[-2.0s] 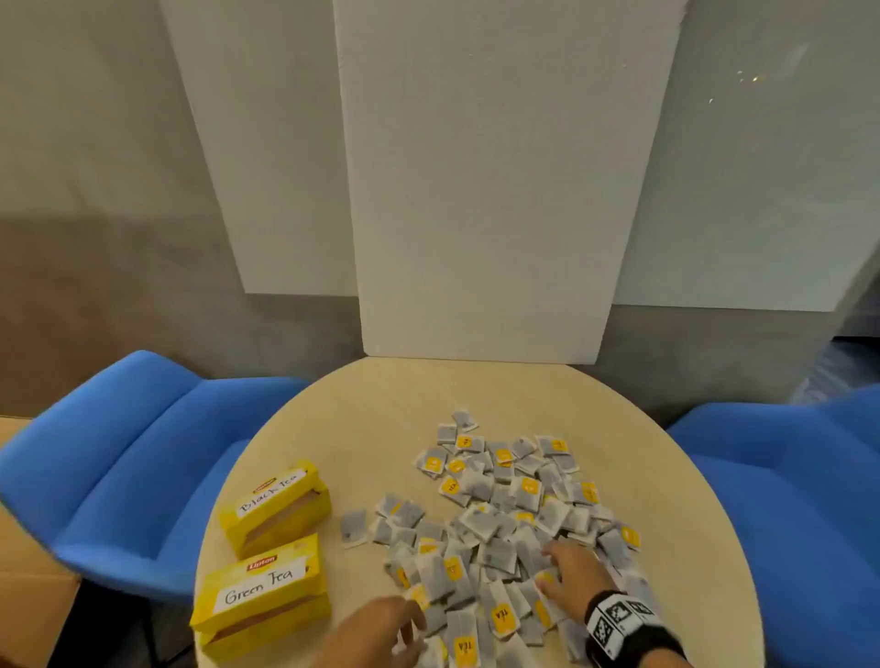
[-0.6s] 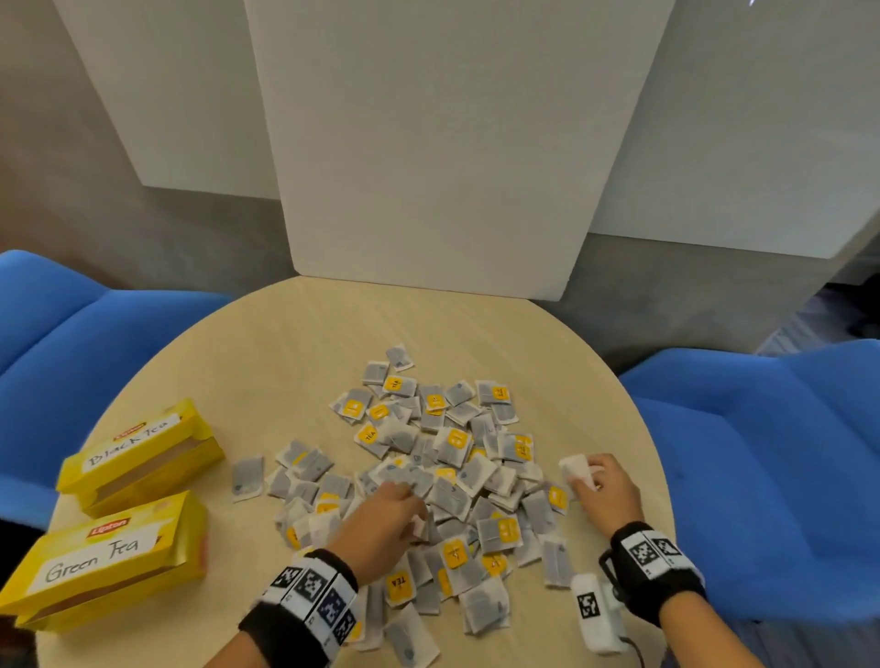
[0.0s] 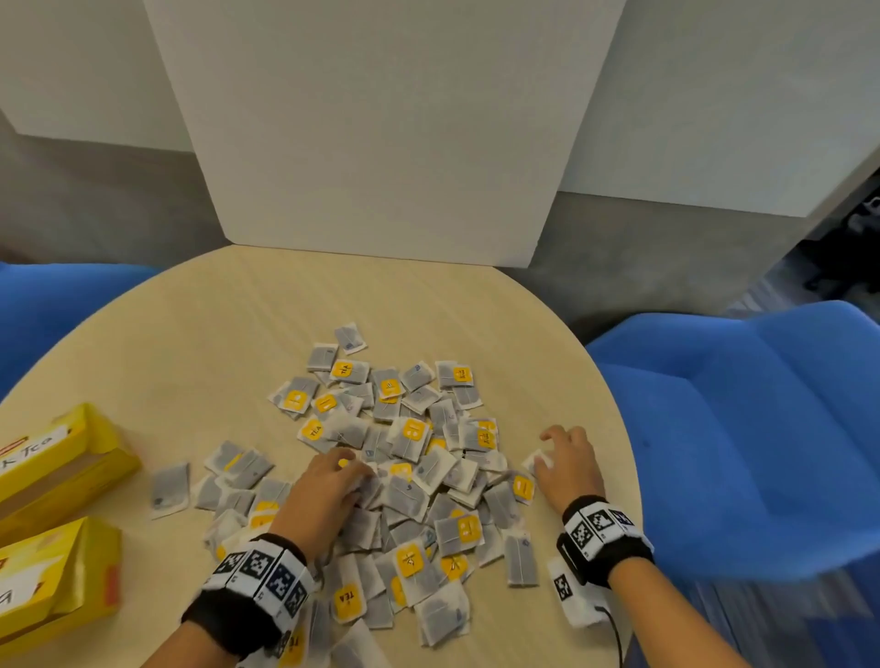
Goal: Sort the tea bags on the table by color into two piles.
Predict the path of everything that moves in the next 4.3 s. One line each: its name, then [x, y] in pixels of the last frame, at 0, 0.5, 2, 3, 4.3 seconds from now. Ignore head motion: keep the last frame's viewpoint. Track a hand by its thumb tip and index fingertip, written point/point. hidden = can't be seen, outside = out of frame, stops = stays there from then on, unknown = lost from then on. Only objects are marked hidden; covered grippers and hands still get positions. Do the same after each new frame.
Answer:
white tea bag: hidden [484, 467] [527, 424] [524, 421] [505, 425]
left hand: [356, 487]/[370, 470] [322, 498]/[329, 454] [374, 492]/[405, 465] [366, 473]/[360, 475] [423, 422]/[445, 394]
right hand: [537, 457]/[540, 442] [479, 468]/[477, 463] [528, 439]/[527, 431] [438, 415]/[442, 397] [510, 441]/[516, 430]

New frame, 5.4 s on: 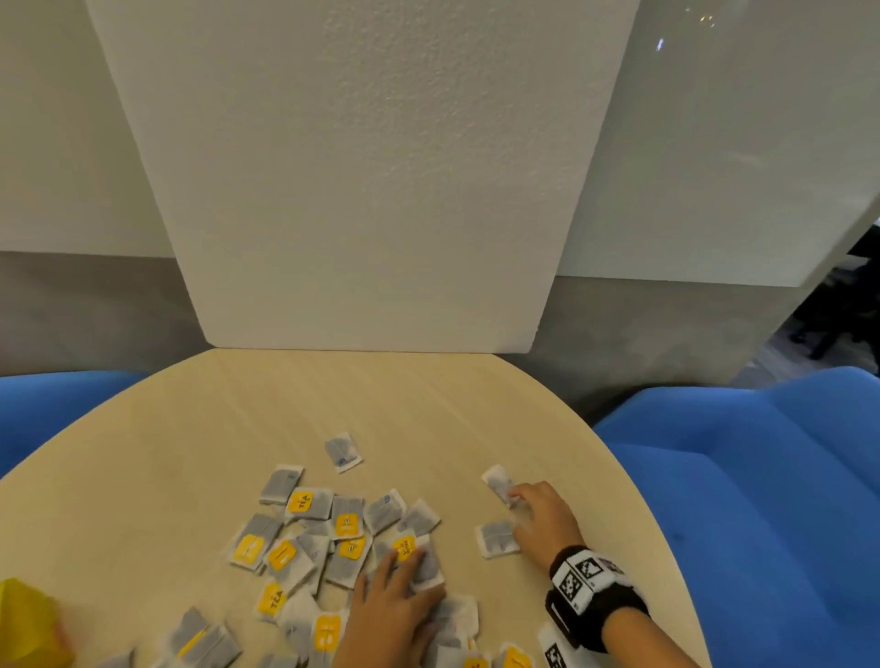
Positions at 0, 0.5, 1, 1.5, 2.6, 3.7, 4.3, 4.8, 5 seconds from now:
tea bag with yellow tag: [498, 539] [528, 511] [511, 485] stops
tea bag with yellow tag: [408, 548] [408, 548] [408, 548] [484, 517] [538, 483] stops
white tea bag: [385, 511] [385, 511] [385, 511] [385, 511] [385, 511] [392, 500] [419, 467] [295, 524] [313, 533]
left hand: [442, 627]/[444, 609] [405, 600]/[419, 568] [399, 607]/[399, 604] [380, 601]/[388, 558] [360, 595]/[364, 566] [331, 511]/[329, 494] [326, 567]/[322, 569] [302, 570]/[319, 557] [305, 569]/[322, 549]
right hand: [518, 526]/[507, 497] [527, 517]/[524, 518] [458, 536]/[439, 511] [477, 536]/[474, 523] [542, 487]/[551, 471] [404, 505]/[406, 495] [432, 466]/[439, 458] [312, 515]/[318, 506] [330, 532]/[337, 524]

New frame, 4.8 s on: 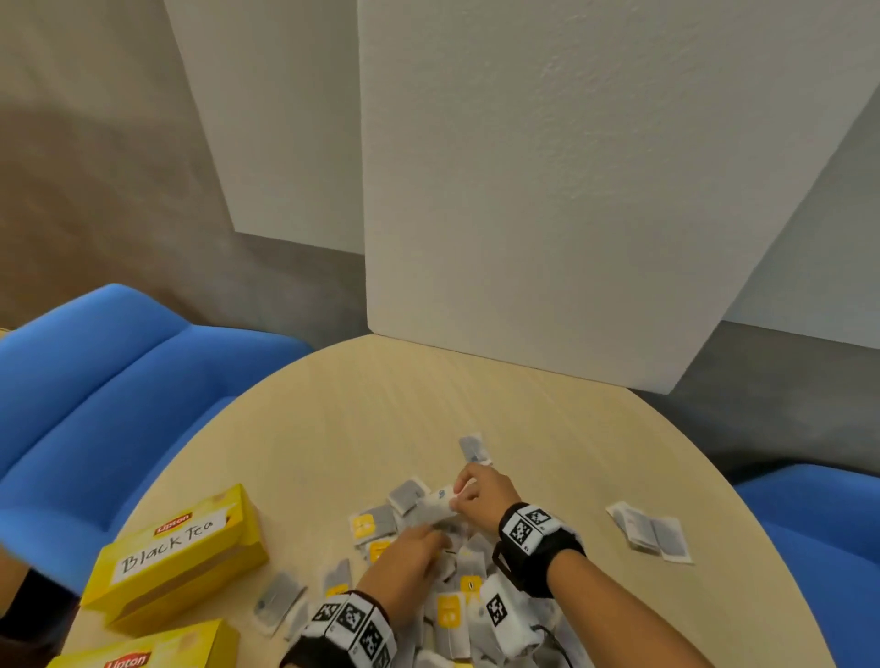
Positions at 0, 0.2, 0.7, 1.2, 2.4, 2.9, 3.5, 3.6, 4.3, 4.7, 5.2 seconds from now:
white tea bag: [437, 504] [451, 517] [489, 528] [458, 505] [547, 548] [547, 548] [538, 551] [550, 552] [660, 575] [671, 589] [671, 589]
white tea bag: hidden hidden hidden hidden [574, 581] [633, 567] [631, 582] stops
tea bag with dark dot: hidden hidden hidden hidden [469, 508] [469, 508] [469, 508] [469, 508] [469, 508] [474, 510] [437, 484]
tea bag with dark dot: [408, 496] [408, 496] [408, 496] [408, 496] [408, 496] [408, 496] [408, 496] [408, 496] [408, 496] [416, 498] [428, 502]
left hand: [438, 546]/[450, 540] [441, 546]/[454, 533] [415, 564]/[432, 546] [412, 561]/[430, 543] [487, 602]/[502, 575] [494, 591]/[510, 561] [491, 634]/[506, 599] [485, 641]/[499, 604] [494, 622]/[506, 585] [463, 541]/[473, 503] [431, 526]/[440, 495]
right hand: [451, 501]/[459, 494] [464, 520]/[474, 515] [510, 527]/[512, 532] [480, 522]/[472, 508] [572, 574]/[578, 580] [632, 554]/[641, 549] [558, 552]/[525, 519] [550, 551]/[541, 531] [652, 566]/[654, 538] [516, 605]/[506, 592] [548, 600]/[539, 588]

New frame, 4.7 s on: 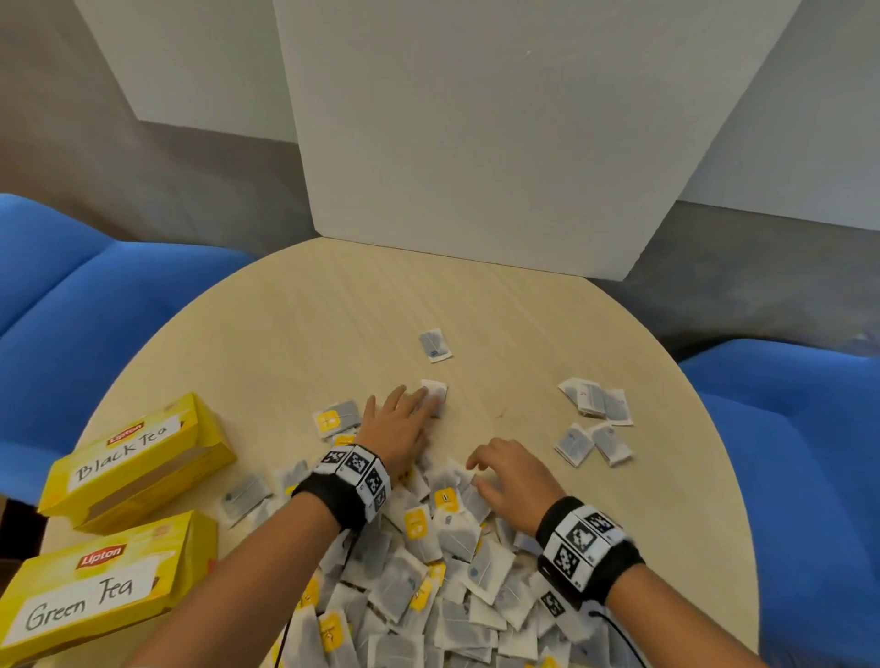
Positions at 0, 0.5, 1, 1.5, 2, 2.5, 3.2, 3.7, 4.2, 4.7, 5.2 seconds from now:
tea bag with dark dot: [433, 394] [387, 366] [392, 339] stops
tea bag with dark dot: [389, 402] [384, 387] [381, 377] [351, 343] stops
tea bag with dark dot: hidden hidden [403, 417] [403, 417] [403, 417] [394, 386] [374, 366] stops
white tea bag: [508, 493] [508, 493] [508, 495] [515, 495] [538, 460] [614, 432] stops
tea bag with dark dot: hidden hidden hidden hidden hidden hidden [414, 463] [430, 486] [470, 425] [403, 352] [403, 352]
left hand: [426, 425]/[435, 392] [394, 414]/[402, 387] [389, 419]/[395, 376] [406, 420]/[423, 395] [437, 478]/[437, 438] [395, 423]/[409, 395] [412, 462]/[413, 457] [415, 497]/[424, 499] [424, 508]/[436, 476] [412, 477]/[423, 453] [409, 457]/[413, 444]
right hand: [475, 470]/[467, 462] [504, 464]/[496, 456] [496, 509]/[490, 478] [528, 496]/[523, 458] [555, 459]/[560, 452] [611, 448]/[625, 435] [449, 508]/[448, 483] [435, 496]/[434, 483] [471, 423]/[485, 419] [431, 383]/[425, 370] [458, 493]/[452, 460]

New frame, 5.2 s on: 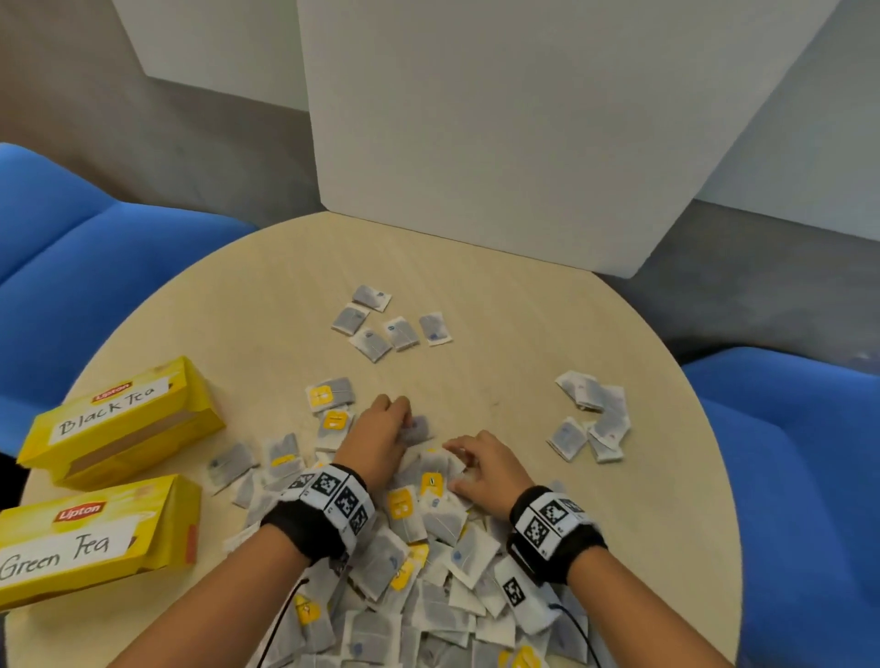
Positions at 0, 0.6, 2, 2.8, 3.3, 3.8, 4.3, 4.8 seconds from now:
tea bag with dark dot: [417, 430] [373, 350] [368, 353] [368, 353] hidden hidden hidden hidden
tea bag with dark dot: hidden [472, 472] [404, 367] stops
tea bag with dark dot: hidden hidden [428, 502] [455, 492] [382, 350] stops
white tea bag: hidden hidden hidden [561, 508] [545, 514] [549, 498] [582, 421] [582, 421]
tea bag with yellow tag: hidden hidden hidden hidden hidden hidden [513, 534] [503, 490]
left hand: [400, 438]/[405, 426] [357, 353]/[363, 345] [428, 485]/[425, 487] [451, 497]/[445, 456] [375, 359]/[377, 350] [479, 507]/[494, 498] [511, 532]/[509, 502] [511, 513]/[502, 497]
right hand: [447, 479]/[444, 445] [475, 479]/[485, 464] [457, 496]/[457, 498] [462, 509]/[465, 491] [547, 518]/[525, 499] [546, 510]/[561, 506] [601, 450]/[618, 423] [501, 514]/[514, 495]

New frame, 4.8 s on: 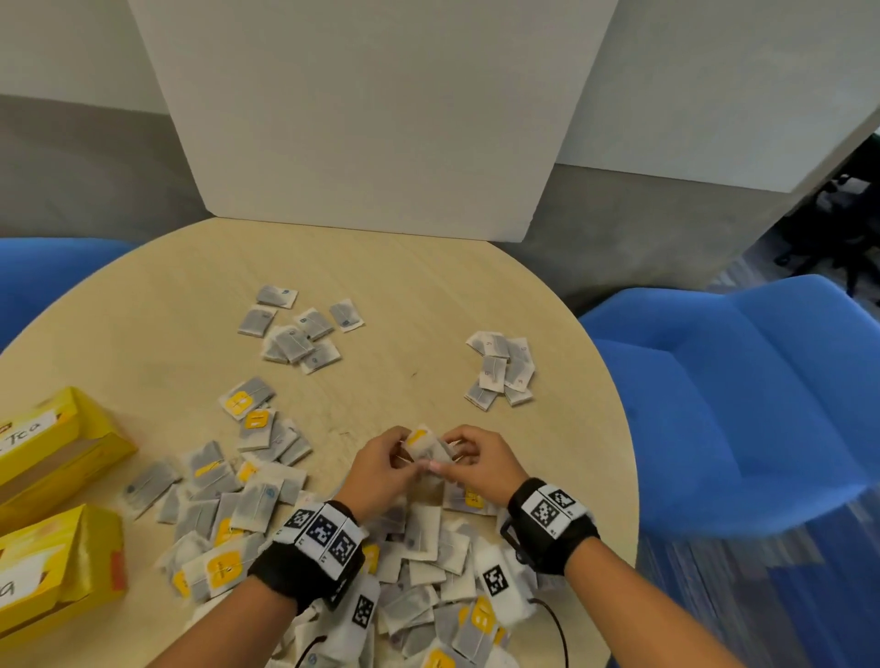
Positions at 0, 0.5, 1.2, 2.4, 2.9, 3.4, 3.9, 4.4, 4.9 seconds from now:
white tea bag: [439, 456] [446, 405] [475, 354] stops
tea bag with yellow tag: [421, 442] [389, 451] [409, 449] [496, 352] stops
tea bag with yellow tag: hidden hidden hidden [498, 486] [498, 489] [466, 495] [429, 507] [418, 498] [474, 401]
tea bag with dark dot: hidden hidden hidden [471, 495] [457, 492] [420, 495] [400, 494] [394, 466] [353, 461]
left hand: [435, 463]/[425, 450] [373, 446]/[388, 459] [380, 469]/[393, 473] [467, 496]/[463, 472] [434, 493]/[445, 492] [426, 502]/[426, 493] [413, 494]/[431, 473] [396, 463]/[388, 472] [353, 456]/[349, 463]
right hand: [426, 465]/[435, 446] [459, 407]/[465, 390] [415, 473]/[411, 456] [488, 503]/[490, 472] [495, 504]/[505, 484] [459, 517]/[467, 504] [435, 498]/[445, 449] [433, 461]/[430, 460] [480, 408]/[481, 391]

